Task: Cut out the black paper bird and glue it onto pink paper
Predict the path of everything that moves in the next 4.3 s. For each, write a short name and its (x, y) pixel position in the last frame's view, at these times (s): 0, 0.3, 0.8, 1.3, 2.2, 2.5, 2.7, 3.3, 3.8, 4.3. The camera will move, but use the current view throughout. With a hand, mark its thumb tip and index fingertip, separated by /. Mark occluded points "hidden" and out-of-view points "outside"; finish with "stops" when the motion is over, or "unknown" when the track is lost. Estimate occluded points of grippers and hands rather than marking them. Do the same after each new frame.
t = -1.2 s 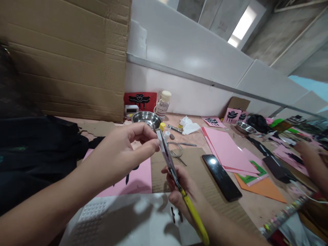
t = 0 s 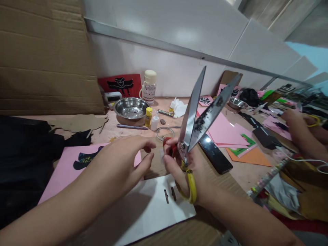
large scissors with yellow and red handles: (183, 150) (183, 150) (182, 152) (179, 145) (163, 173) stops
thin white tape strip: (159, 153) (159, 154) (159, 155) (152, 148) (138, 131) stops
left hand: (152, 153)/(158, 155) (153, 153)/(155, 155) (153, 152)/(156, 155) (146, 148)/(144, 158) (131, 126)/(112, 127) (129, 128)/(114, 130) (127, 128)/(113, 130) (130, 130)/(117, 132) (131, 130)/(121, 131) (131, 129)/(121, 128)
right hand: (162, 158)/(167, 147) (161, 159)/(167, 146) (159, 161)/(166, 147) (163, 158)/(163, 145) (153, 204)/(147, 167) (153, 200)/(147, 167) (151, 203)/(145, 167) (149, 205)/(146, 168) (152, 197)/(147, 165) (149, 201)/(147, 165)

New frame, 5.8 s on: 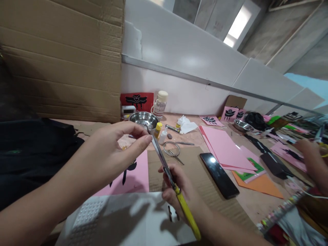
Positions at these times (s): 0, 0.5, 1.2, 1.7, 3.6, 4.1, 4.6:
large scissors with yellow and red handles: (173, 183) (173, 184) (173, 183) (173, 184) hidden (169, 169) (168, 168)
thin white tape strip: (154, 140) (153, 141) (152, 137) (150, 134) hidden hidden (144, 93)
left hand: (150, 135)/(146, 143) (150, 134)/(148, 143) (150, 136)/(148, 141) (148, 136)/(147, 144) (150, 135)/(147, 135) (145, 140)/(143, 144) (133, 127)/(136, 104)

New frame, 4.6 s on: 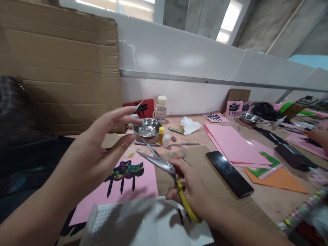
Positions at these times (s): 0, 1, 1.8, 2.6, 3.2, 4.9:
large scissors with yellow and red handles: (173, 171) (172, 172) (192, 149) (195, 151) stops
steel bowl with small beads: (147, 129) (147, 129) (147, 129) (147, 129) (147, 129) (131, 181)
thin white tape strip: (140, 105) hidden (112, 103) (149, 138) hidden (149, 181)
thin white tape strip: hidden hidden (115, 131) (140, 166) (156, 190) (147, 227)
right hand: (160, 194)/(164, 166) (163, 188)/(166, 164) (193, 146)/(193, 143) (149, 168)/(142, 172) (163, 199)/(162, 204) (155, 237)/outside

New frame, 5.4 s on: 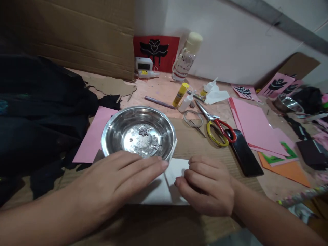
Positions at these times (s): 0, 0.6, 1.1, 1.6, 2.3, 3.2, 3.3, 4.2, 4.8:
thin white tape strip: (172, 151) (169, 151) (166, 150) (166, 172) stops
thin white tape strip: (165, 178) (171, 173) (169, 178) (168, 184) (166, 182) (155, 180) (155, 180) (152, 182) (152, 182)
metal tweezers: (200, 131) (200, 131) (200, 131) (200, 131) (200, 131) (200, 131) (200, 131) (200, 131) (195, 124)
left hand: (131, 177)/(168, 165) (137, 178)/(172, 163) (136, 175)/(158, 161) (150, 218)/(156, 194) (158, 213)/(158, 193) (134, 176)/(150, 168) (131, 176)/(150, 170) (128, 169)/(145, 165) (125, 169)/(145, 164)
right hand: (177, 177)/(177, 188) (176, 180)/(176, 184) (173, 202)/(171, 182) (180, 200)/(177, 209) (179, 208)/(173, 207) (163, 198)/(158, 196) (163, 198)/(158, 196) (210, 125)/(204, 125) (198, 130)/(195, 125)

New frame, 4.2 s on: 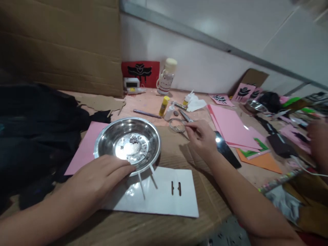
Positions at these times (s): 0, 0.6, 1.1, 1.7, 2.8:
metal tweezers: (182, 134) (177, 129) (179, 132) (182, 130) (144, 170)
left hand: (119, 175)/(134, 169) (116, 175)/(135, 168) (120, 174)/(140, 164) (119, 180)/(142, 173) (121, 167)/(132, 169)
right hand: (187, 128)/(183, 129) (182, 135)/(179, 130) (188, 143)/(174, 134) (186, 134)/(176, 127) (143, 169)/(138, 169)

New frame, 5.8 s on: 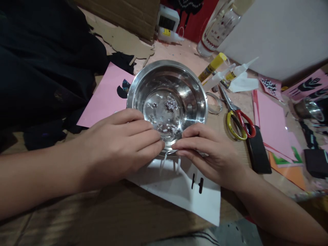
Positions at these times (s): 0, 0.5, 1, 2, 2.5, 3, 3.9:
metal tweezers: (174, 151) (175, 151) (176, 152) (186, 148) (180, 153) (175, 153) (176, 153)
right hand: (178, 152)/(171, 150) (179, 150)/(173, 150) (179, 152)/(173, 155) (195, 145)/(185, 145) (181, 154)/(174, 148) (179, 154)/(171, 151) (180, 154)/(174, 152)

